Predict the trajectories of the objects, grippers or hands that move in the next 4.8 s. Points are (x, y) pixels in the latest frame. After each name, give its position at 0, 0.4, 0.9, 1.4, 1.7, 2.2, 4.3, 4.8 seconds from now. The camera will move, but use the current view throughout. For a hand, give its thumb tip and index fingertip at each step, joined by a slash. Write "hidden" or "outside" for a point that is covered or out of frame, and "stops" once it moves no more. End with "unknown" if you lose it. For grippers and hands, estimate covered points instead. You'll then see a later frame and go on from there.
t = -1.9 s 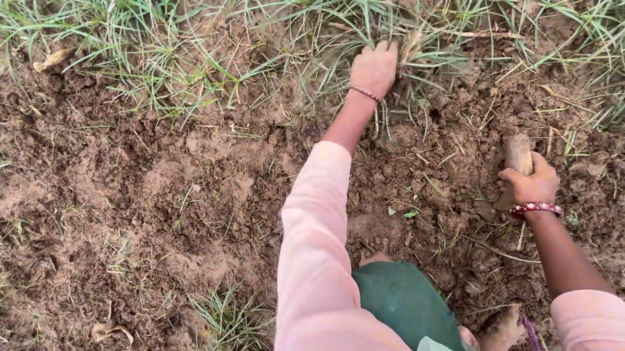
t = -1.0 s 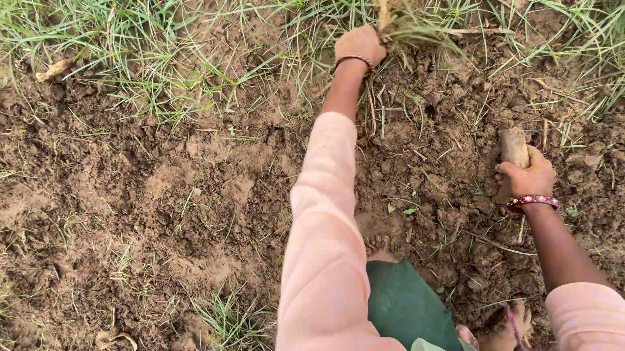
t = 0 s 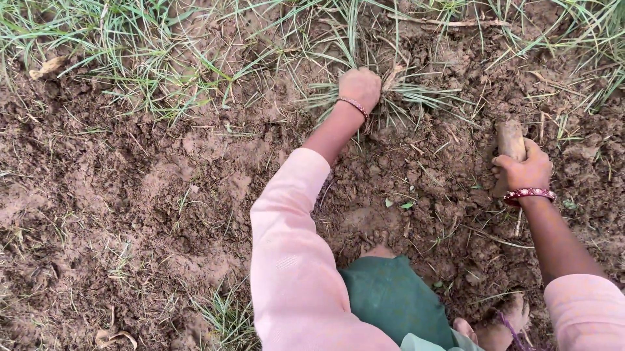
wooden-handled weeding tool: (510, 144) (508, 147) (511, 146) (511, 152) (513, 150) (516, 154) (533, 158) (420, 92)
large bunch of grass weeds with a dry stalk: (389, 90) (368, 76) (410, 92) (396, 73) (304, 46) (385, 61) (356, 22) (344, 30)
left hand: (372, 82)/(368, 84) (365, 92)/(355, 90) (387, 99)/(401, 77) (386, 88)/(388, 85) (314, 67)/(306, 61) (374, 59)/(368, 61) (367, 7)/(363, 11) (338, 15)/(332, 15)
right hand: (498, 160)/(512, 144) (496, 161)/(509, 144) (499, 161)/(515, 144) (498, 165)/(512, 149) (500, 164)/(513, 148) (503, 164)/(514, 149) (526, 199)/(558, 150) (428, 123)/(432, 75)

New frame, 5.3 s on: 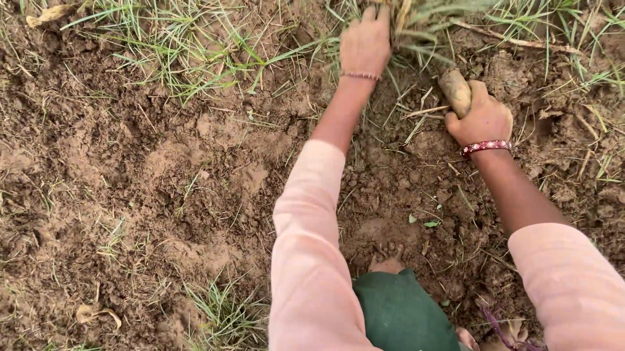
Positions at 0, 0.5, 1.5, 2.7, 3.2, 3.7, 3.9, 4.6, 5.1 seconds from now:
wooden-handled weeding tool: (454, 88) (453, 91) (453, 84) (461, 92) (455, 95) (453, 93) (450, 92) (451, 82) (462, 98)
large bunch of grass weeds with a dry stalk: (402, 21) (362, 20) (354, 71) (410, 60) (417, 43) (424, 29) (398, 66) (267, 65) (293, 63)
left hand: (376, 30)/(380, 8) outside (343, 71)/(343, 62) (394, 57)/(401, 42) unknown
right hand: (451, 113)/(470, 85) (449, 114)/(471, 85) (449, 107)/(468, 80) (451, 108)/(473, 80) (452, 119)/(473, 89) (449, 120)/(470, 89) (446, 116)/(466, 89) (449, 108)/(469, 81) (456, 132)/(483, 98)

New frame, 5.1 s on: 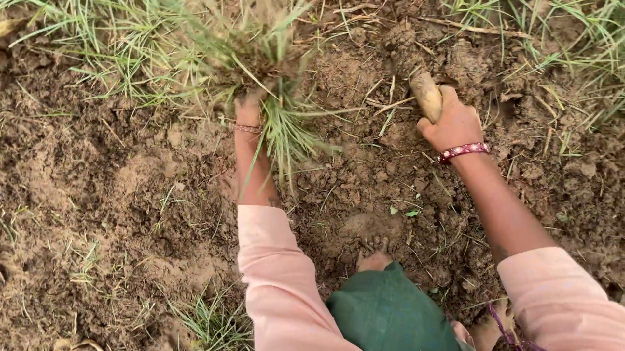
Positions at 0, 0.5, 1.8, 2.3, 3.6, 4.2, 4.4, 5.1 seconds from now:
wooden-handled weeding tool: (425, 92) (508, 163) (540, 146) (510, 92) (509, 121) (507, 77) (507, 76) (500, 101)
large bunch of grass weeds with a dry stalk: (262, 70) (483, 48) outside (476, 18) (429, 2) (494, 19) (496, 19) outside
left hand: (272, 87)/(270, 79) (467, 47)/(483, 33) (345, 6)/(339, 0) (474, 22)/outside (419, 18)/outside (477, 33)/outside (483, 33)/(499, 2) (426, 5)/outside
right hand: (423, 124)/(444, 90) (503, 196)/(522, 154) (526, 181)/(557, 140) (494, 121)/(524, 85) (492, 144)/(529, 111) (493, 91)/(520, 54) (492, 92)/(520, 54) (483, 125)/(513, 89)

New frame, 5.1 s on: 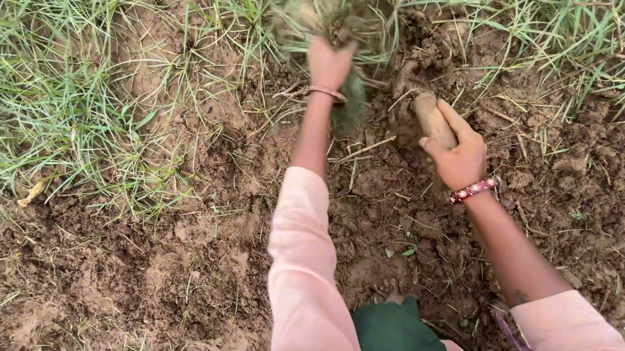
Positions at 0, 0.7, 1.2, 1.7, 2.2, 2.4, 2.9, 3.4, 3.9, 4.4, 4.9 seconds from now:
wooden-handled weeding tool: (431, 115) (434, 67) (425, 79) (424, 75) (407, 95) (403, 89) (404, 96) (405, 59) (403, 158) (504, 169) (478, 142)
large bunch of grass weeds with a dry stalk: (339, 29) (417, 18) outside (372, 7) (335, 0) outside outside outside (287, 102) (335, 75) (360, 123)
left hand: (344, 46)/(333, 35) (406, 39)/(403, 10) (390, 11)/outside (375, 12)/(376, 12) (346, 17)/(322, 4) (370, 7)/outside (361, 1)/outside (341, 15)/(338, 8) (345, 96)/(345, 83) (330, 97)/(328, 89) (340, 147)/(330, 130)
right hand: (422, 142)/(440, 100) (433, 94)/(446, 53) (415, 103)/(432, 61) (422, 101)/(430, 66) (402, 123)/(417, 80) (397, 114)/(412, 72) (398, 119)/(414, 73) (402, 91)/(418, 50) (402, 185)/(408, 139) (509, 195)/(507, 154) (471, 163)/(468, 130)

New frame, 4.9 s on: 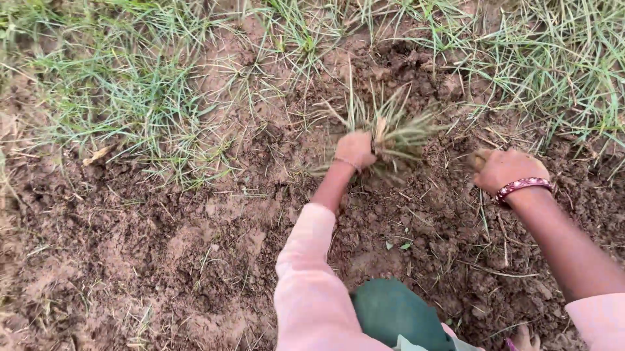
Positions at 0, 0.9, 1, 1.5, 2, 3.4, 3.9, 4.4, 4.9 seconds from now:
wooden-handled weeding tool: (481, 160) (473, 151) (476, 158) (487, 164) (492, 159) outside outside outside outside
small tuft of grass weeds: hidden hidden hidden hidden hidden hidden outside outside (554, 192)
left hand: (368, 157)/(361, 142) (191, 251)/(187, 231) (256, 185)/(252, 168) (442, 134)/(444, 142) (463, 146)/(451, 146) (611, 208)/(601, 199) outside outside (552, 197)/(557, 193)
right hand: (474, 175)/(474, 151) (470, 159)/(474, 150) (472, 166)/(479, 155) (489, 179)/(480, 160) (486, 178)/(485, 163) outside outside outside outside

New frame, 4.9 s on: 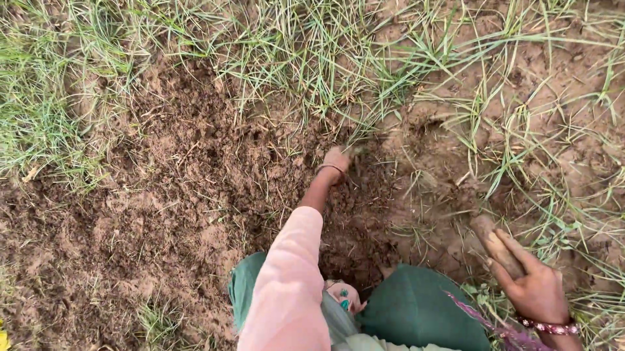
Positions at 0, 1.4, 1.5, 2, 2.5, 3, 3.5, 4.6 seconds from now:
wooden-handled weeding tool: (493, 242) (417, 131) (414, 128) (421, 140) (424, 136) (423, 135) (428, 129) (422, 127)
small tuft of grass weeds: (353, 148) (390, 82) (384, 80) (388, 99) (396, 63) (411, 82) (398, 78) (352, 133)
left hand: (354, 153)/(362, 148) (395, 89)/(390, 92) (393, 93)/(387, 90) (394, 108)/(388, 111) (406, 83)/(406, 67) (407, 98)/(398, 101) (395, 100)/(398, 82) (359, 137)/(352, 133)
right hand: (490, 264)/(501, 230) (410, 145)/(421, 121) (412, 149)/(424, 124) (416, 151)/(427, 125) (420, 149)/(431, 127) (420, 149)/(430, 128) (424, 143)/(434, 121) (419, 142)/(428, 121)

